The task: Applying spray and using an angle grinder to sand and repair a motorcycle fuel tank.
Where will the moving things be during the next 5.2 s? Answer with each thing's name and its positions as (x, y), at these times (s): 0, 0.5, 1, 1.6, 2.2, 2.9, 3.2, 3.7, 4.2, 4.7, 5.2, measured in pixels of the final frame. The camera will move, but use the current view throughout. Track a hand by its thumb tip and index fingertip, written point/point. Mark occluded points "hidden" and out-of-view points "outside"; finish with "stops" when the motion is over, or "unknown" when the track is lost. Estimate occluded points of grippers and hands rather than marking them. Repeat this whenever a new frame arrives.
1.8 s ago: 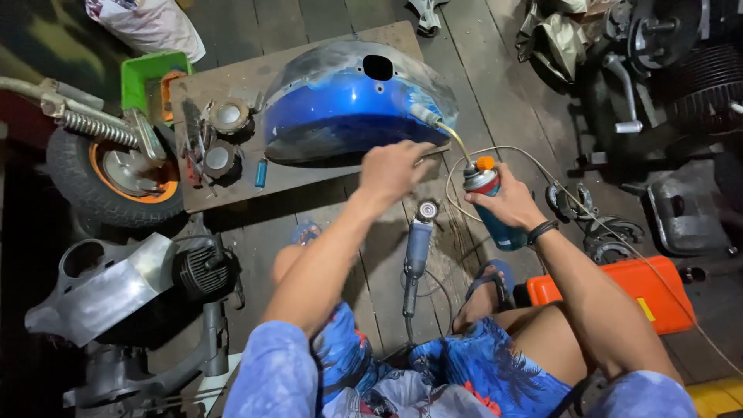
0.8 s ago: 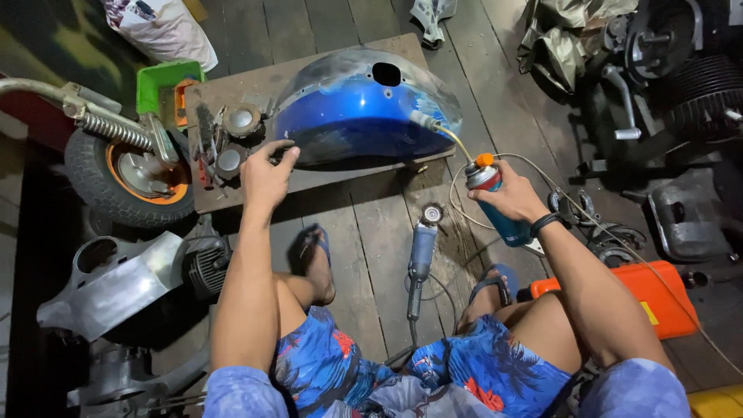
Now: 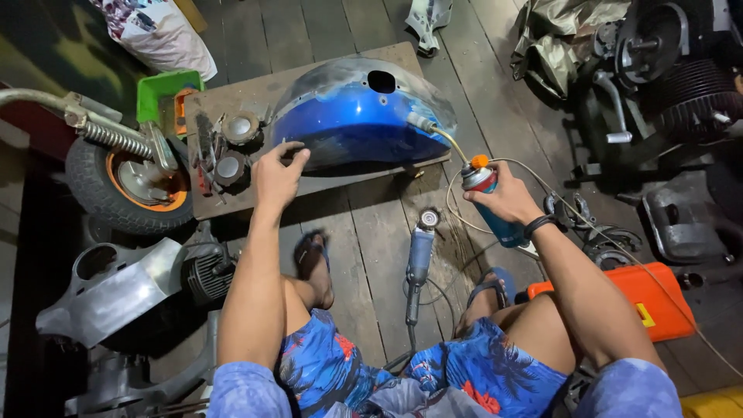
blue gas canister with torch nozzle and orange knob: (492, 201) (497, 194) (501, 198) (513, 201) (527, 215) (537, 224) (536, 224) (532, 226) (523, 230) stops
left hand: (304, 154)/(300, 149) (308, 161)/(302, 153) (324, 163)/(317, 154) (327, 161)/(317, 152) (330, 165)/(320, 155) (332, 164)/(321, 156) (330, 165)/(321, 156) (345, 161)/(340, 154) (499, 200)/(516, 178) (509, 200)/(515, 190) (490, 196)/(496, 187)
right hand: (466, 193)/(489, 169) (470, 186)/(492, 164) (476, 191)/(498, 164) (488, 195)/(509, 168) (505, 208)/(524, 184) (519, 215)/(535, 194) (518, 217)/(534, 196) (514, 218)/(531, 198) (501, 220)/(524, 203) stops

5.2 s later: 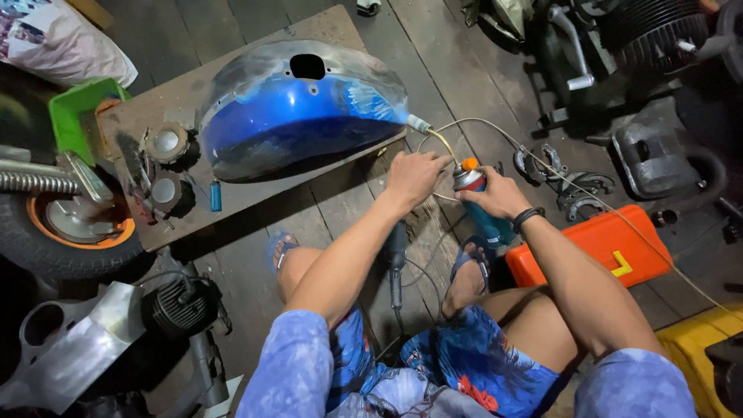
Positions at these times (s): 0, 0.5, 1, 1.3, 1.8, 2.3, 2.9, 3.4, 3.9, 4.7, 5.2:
blue gas canister with torch nozzle and orange knob: (482, 202) (484, 201) (484, 198) (483, 199) (484, 196) (486, 197) (487, 197) (483, 197) (476, 194) (466, 187) (474, 190)
left hand: (443, 174)/(448, 162) (400, 194)/(396, 188) (379, 192)/(382, 180) (374, 196)/(374, 181) (354, 196)/(353, 180) (352, 194)/(351, 179) (353, 190)/(351, 176) (351, 189)/(349, 176) (334, 187)/(330, 174) (259, 194)/(255, 183) (260, 195)/(255, 183)
right hand: (456, 195)/(479, 172) (460, 193)/(482, 170) (462, 190)/(483, 167) (459, 190)/(481, 166) (460, 187)/(483, 164) (464, 189)/(483, 165) (465, 191)/(484, 166) (462, 191)/(478, 166) (455, 190)/(471, 163) (445, 185)/(460, 155) (452, 188)/(467, 158)

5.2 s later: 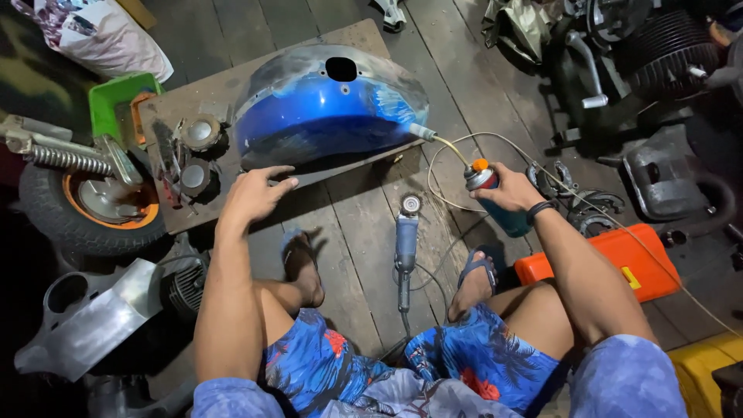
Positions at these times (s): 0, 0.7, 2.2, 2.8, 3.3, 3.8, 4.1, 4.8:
blue gas canister with torch nozzle and orange knob: (493, 199) (509, 203) (489, 197) (488, 197) (500, 197) (514, 201) stops
right hand: (472, 194)/(488, 168) (487, 195)/(505, 173) (468, 195)/(484, 166) (467, 193)/(482, 165) (479, 192)/(496, 166) (493, 194)/(511, 170) stops

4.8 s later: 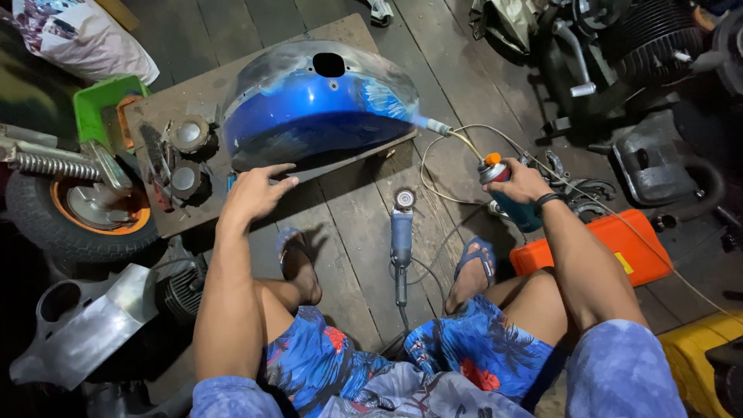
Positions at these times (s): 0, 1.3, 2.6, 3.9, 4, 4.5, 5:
blue gas canister with torch nozzle and orange knob: (506, 193) (504, 193) (486, 186) (470, 183) (469, 183) (474, 183) (490, 187)
right hand: (486, 187)/(502, 163) (484, 187)/(500, 163) (463, 183)/(478, 154) (448, 184)/(460, 152) (446, 184)/(459, 151) (453, 184)/(465, 152) (468, 184)/(483, 154)

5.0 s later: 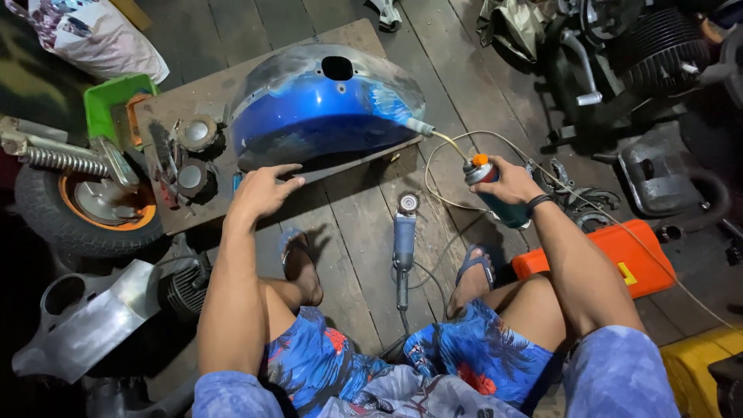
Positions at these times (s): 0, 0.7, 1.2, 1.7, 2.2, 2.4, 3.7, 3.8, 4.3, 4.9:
blue gas canister with torch nozzle and orange knob: (493, 192) (511, 197) (511, 198) (513, 198) (504, 195) (500, 193) (479, 186) (483, 188) (503, 196) (510, 198)
right hand: (472, 188)/(488, 160) (490, 193)/(506, 166) (489, 193)/(506, 168) (492, 194)/(508, 169) (484, 191)/(501, 165) (480, 189)/(496, 163) (460, 186)/(473, 155) (462, 186)/(477, 157) (482, 191)/(498, 165) (488, 194)/(506, 168)

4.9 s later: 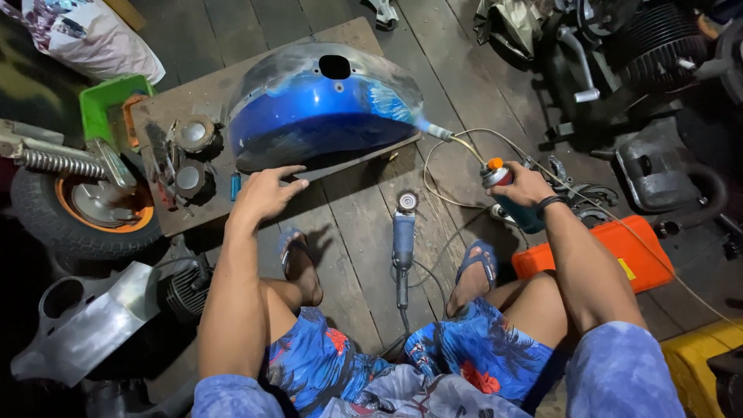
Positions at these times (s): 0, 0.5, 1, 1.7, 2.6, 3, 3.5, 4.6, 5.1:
blue gas canister with torch nozzle and orange knob: (510, 196) (505, 194) (506, 193) (506, 190) (508, 193) (510, 197) (508, 195) (479, 190) (481, 191)
right hand: (488, 192)/(505, 166) (486, 191)/(500, 166) (485, 188)/(501, 165) (486, 185)/(502, 162) (488, 186)/(502, 163) (488, 194)/(504, 168) (487, 194)/(502, 167) (459, 190)/(471, 157) (459, 191)/(472, 159)

